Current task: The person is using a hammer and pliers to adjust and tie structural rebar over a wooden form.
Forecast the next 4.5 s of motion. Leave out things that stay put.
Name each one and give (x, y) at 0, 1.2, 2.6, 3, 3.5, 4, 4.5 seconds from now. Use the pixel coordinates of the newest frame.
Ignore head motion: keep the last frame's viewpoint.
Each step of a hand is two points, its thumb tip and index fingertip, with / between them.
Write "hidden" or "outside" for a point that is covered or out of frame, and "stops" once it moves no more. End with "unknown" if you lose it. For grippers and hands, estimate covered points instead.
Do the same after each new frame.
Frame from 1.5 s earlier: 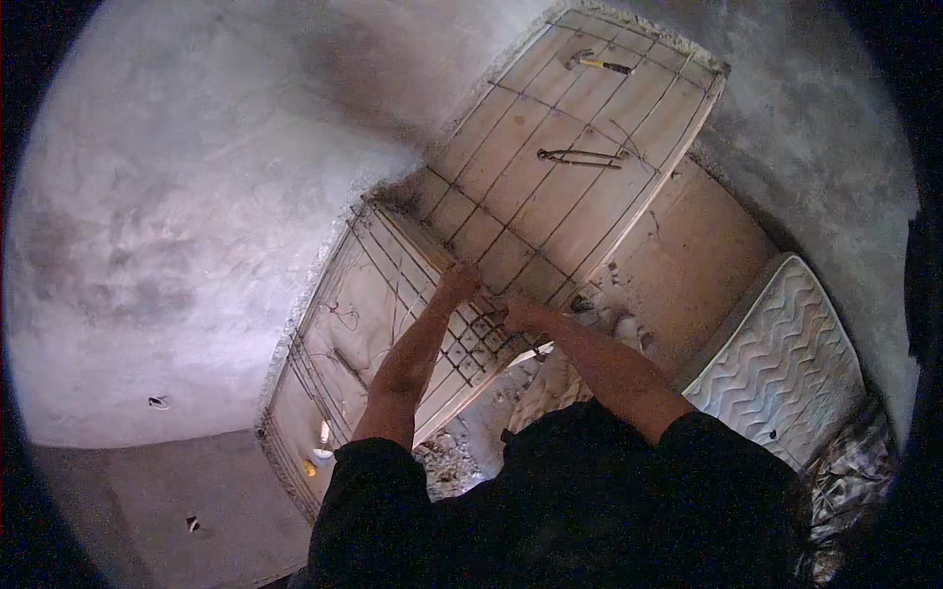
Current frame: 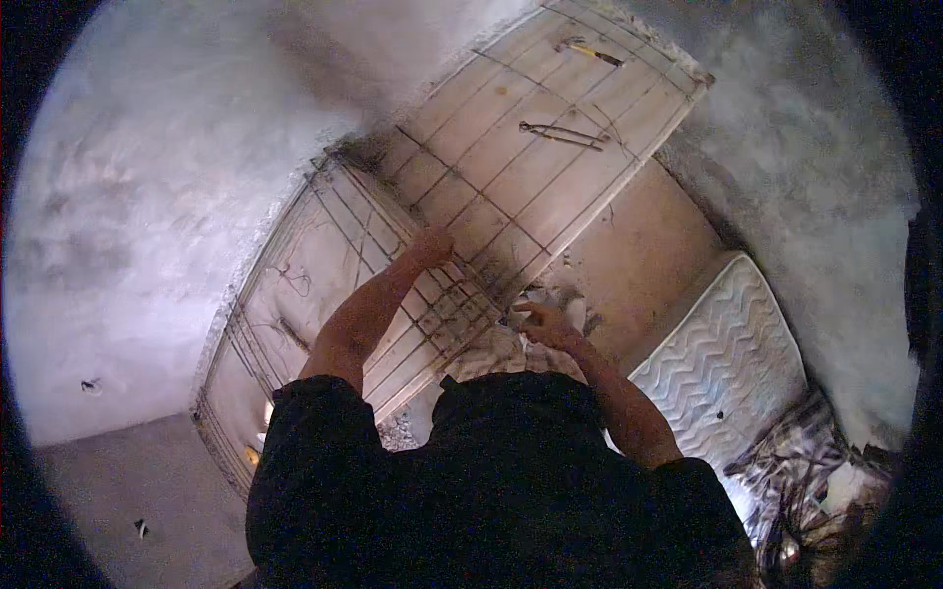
yellow-handled claw hammer: (589, 52) (589, 52) (589, 52) (589, 52) (589, 52) (565, 49) (563, 48)
straight steel rebar rod: (426, 244) (479, 202) (483, 178) stops
left hand: (447, 256)/(445, 249) (499, 221)/(494, 209) (496, 389)/(489, 390) (512, 461)/(511, 462) (493, 504)/(496, 509) (404, 465)/(398, 467) (348, 394)/(340, 400)
right hand: (518, 328)/(515, 309) (572, 278)/(565, 266) (576, 149)/(574, 132) (593, 100)/(606, 80) (603, 73)/(612, 64) (584, 69)/(578, 60) (578, 79)/(572, 84)

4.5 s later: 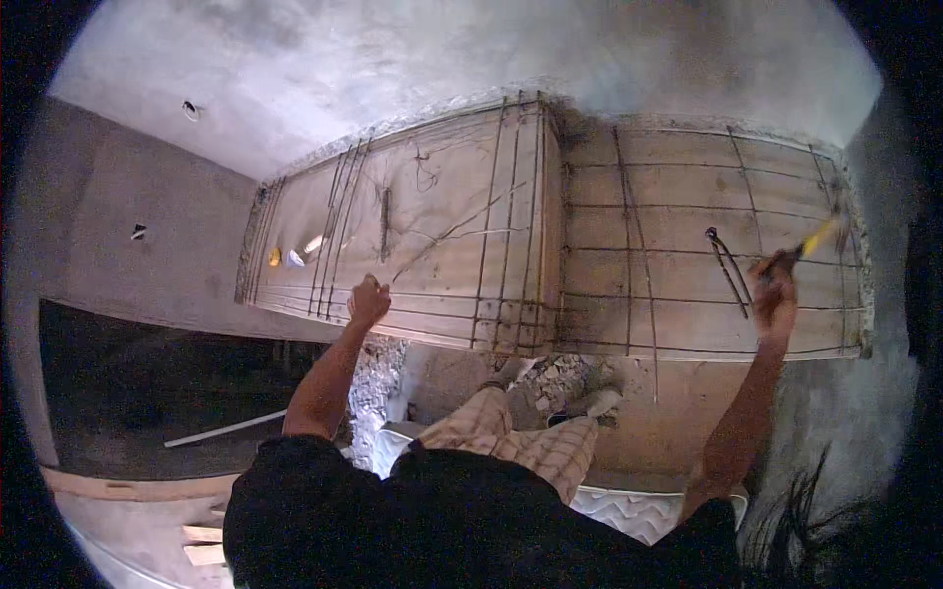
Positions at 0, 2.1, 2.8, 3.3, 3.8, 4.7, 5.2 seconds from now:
yellow-handled claw hammer: (810, 244) (657, 327) (648, 254) (647, 264) (664, 209) (622, 167) (633, 200)
metal chisel: (385, 221) (579, 86) (587, 102) (594, 103) (593, 111) (578, 114) (583, 108)
left hand: (385, 289)/(376, 287) (587, 99)/(585, 99) (586, 115)/(587, 112) (593, 107)/(589, 110) (588, 113)/(590, 111) (580, 120)/(583, 117) (579, 108)/(582, 112)
right hand: (790, 257)/(782, 256) (643, 366)/(633, 359) (630, 280)/(616, 277) (632, 285)/(611, 281) (653, 223)/(629, 215) (613, 169)/(598, 182) (618, 202)/(595, 210)

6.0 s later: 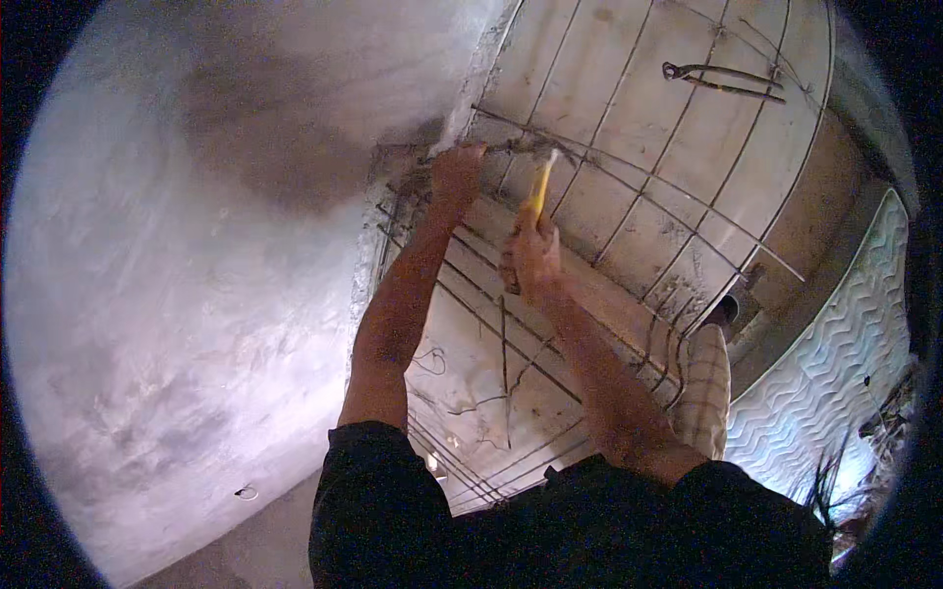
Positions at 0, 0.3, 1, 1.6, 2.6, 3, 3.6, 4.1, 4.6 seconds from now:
yellow-handled claw hammer: (539, 191) (696, 179) (644, 153) (637, 141) (632, 140) (573, 139) (569, 138) (678, 47) (683, 169)
metal chisel: (466, 150) (461, 154) (476, 173) (449, 146) (455, 154) (457, 149) (462, 145) (437, 140) (469, 137)
left hand: (482, 153)/(482, 146) (475, 153)/(476, 148) (504, 174)/(505, 167) (464, 134)/(462, 129) (476, 148)/(477, 137) (474, 150)/(466, 133) (480, 142)/(476, 135) (444, 132)/(445, 123) (477, 143)/(478, 125)
right hand: (555, 200)/(545, 216) (674, 177)/(648, 194) (634, 163)/(620, 192) (625, 160)/(615, 193) (620, 160)/(608, 189) (567, 170)/(572, 196) (561, 152)/(558, 181) (626, 82)/(602, 106) (660, 167)/(638, 169)

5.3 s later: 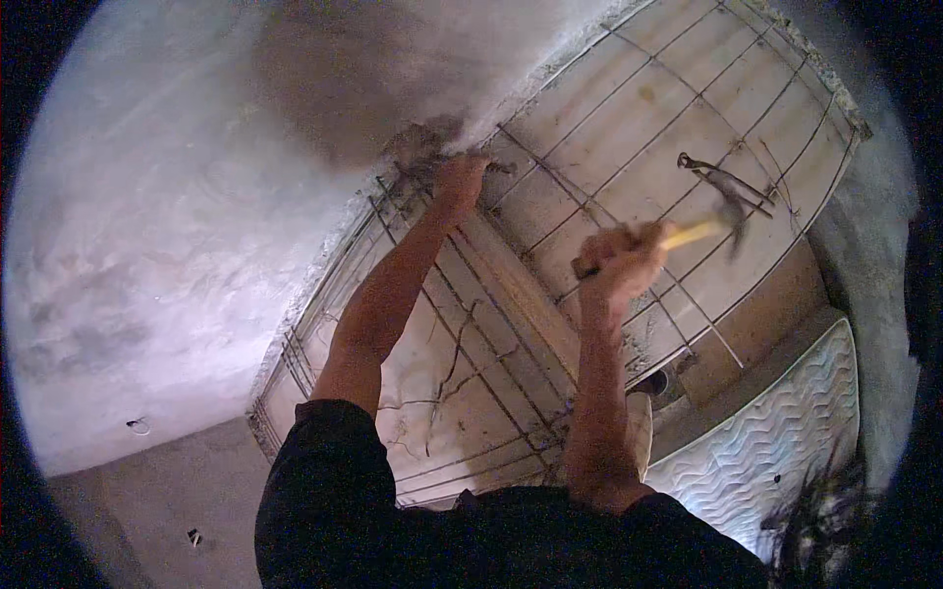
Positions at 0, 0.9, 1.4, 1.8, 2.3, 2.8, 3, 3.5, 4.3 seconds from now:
yellow-handled claw hammer: (685, 236) (678, 285) (747, 374) (679, 393) (500, 427) (457, 443) (523, 417) (748, 325) (739, 435)
metal chisel: (464, 166) (468, 177) (502, 208) (331, 348) (394, 421) (394, 413) (385, 425) (379, 437) (379, 437)
straight steel rebar rod: (631, 236) (631, 236) (631, 236) (631, 236) (631, 236) (631, 236) (631, 236) (631, 236) (626, 290)
left hand: (490, 168)/(483, 162) (484, 178)/(483, 173) (523, 214)/(527, 205) (328, 325)/(327, 323) (380, 413)/(378, 414) (380, 401)/(366, 408) (363, 403)/(354, 410) (424, 387)/(421, 388) (660, 363)/(660, 348)
right hand: (644, 228)/(620, 242) (669, 291)/(653, 315) (741, 376)/(722, 398) (678, 420)/(663, 416) (520, 448)/(525, 423) (482, 460)/(483, 440) (510, 437)/(532, 413) (734, 335)/(739, 331) (711, 438)/(700, 432)

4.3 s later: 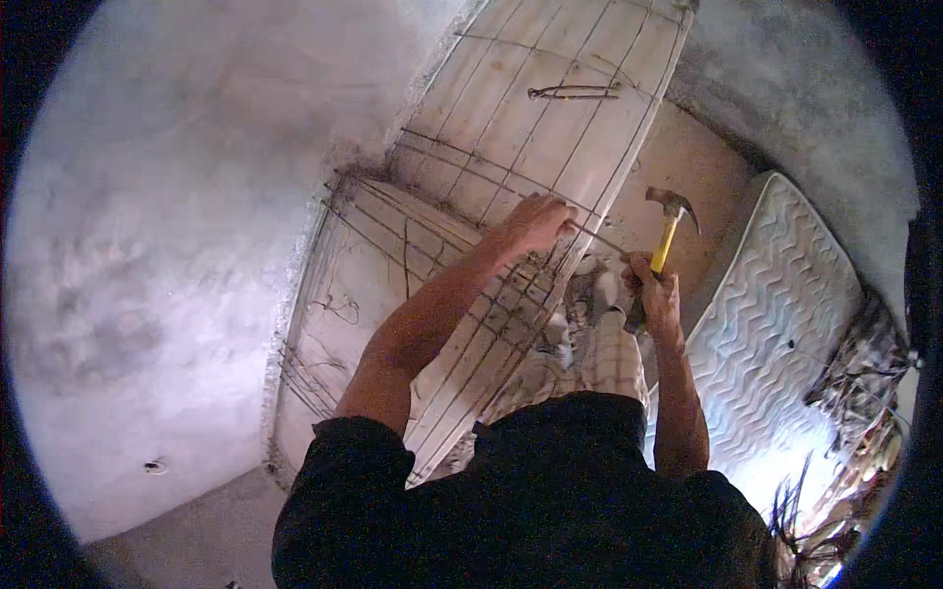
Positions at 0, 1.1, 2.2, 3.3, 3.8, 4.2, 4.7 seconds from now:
yellow-handled claw hammer: (663, 246) (611, 247) (592, 263) (589, 264) (614, 323) (579, 326) (634, 342)
straight steel rebar rod: (516, 193) (471, 223) (473, 234) (473, 229) (480, 224) (465, 229) (458, 228)
left hand: (567, 232)/(564, 223) (521, 244)/(516, 239) (525, 259)/(519, 252) (542, 267)/(547, 263) (529, 252)/(527, 251) (509, 252)/(518, 254) (505, 252)/(516, 252)
right hand: (638, 258)/(629, 263) (589, 260)/(583, 269) (572, 279)/(569, 282) (571, 273)/(569, 277) (612, 332)/(597, 325) (581, 335)/(556, 340) (625, 347)/(608, 344)

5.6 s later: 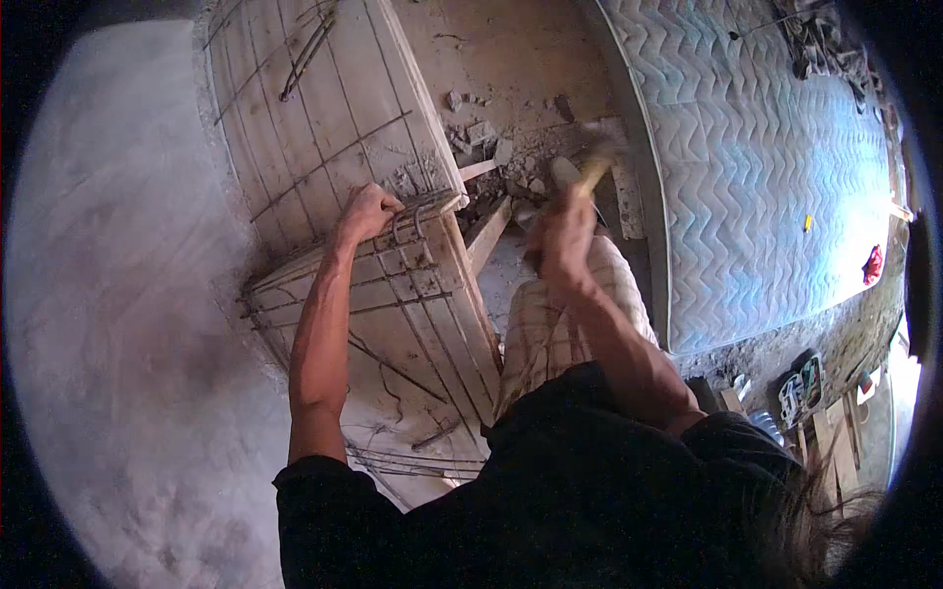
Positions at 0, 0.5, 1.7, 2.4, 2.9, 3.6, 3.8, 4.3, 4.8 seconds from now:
yellow-handled claw hammer: (586, 181) (622, 182) (566, 200) (596, 178) (478, 224) (489, 217) (531, 198) (511, 210) (574, 177)
left hand: (386, 213)/(398, 204) (386, 216)/(399, 206) (396, 206)/(406, 199) (390, 209)/(399, 203) (396, 216)/(401, 213) (402, 211)/(403, 208) (397, 207)/(398, 213) (405, 208)/(388, 221) (409, 210)/(406, 215)
right hand: (573, 190)/(561, 201) (611, 178)/(588, 181) (547, 200)/(534, 212) (577, 173)/(558, 191) (474, 232)/(472, 252) (492, 228)/(495, 248) (525, 202)/(527, 223) (514, 218)/(515, 237) (570, 179)/(571, 203)

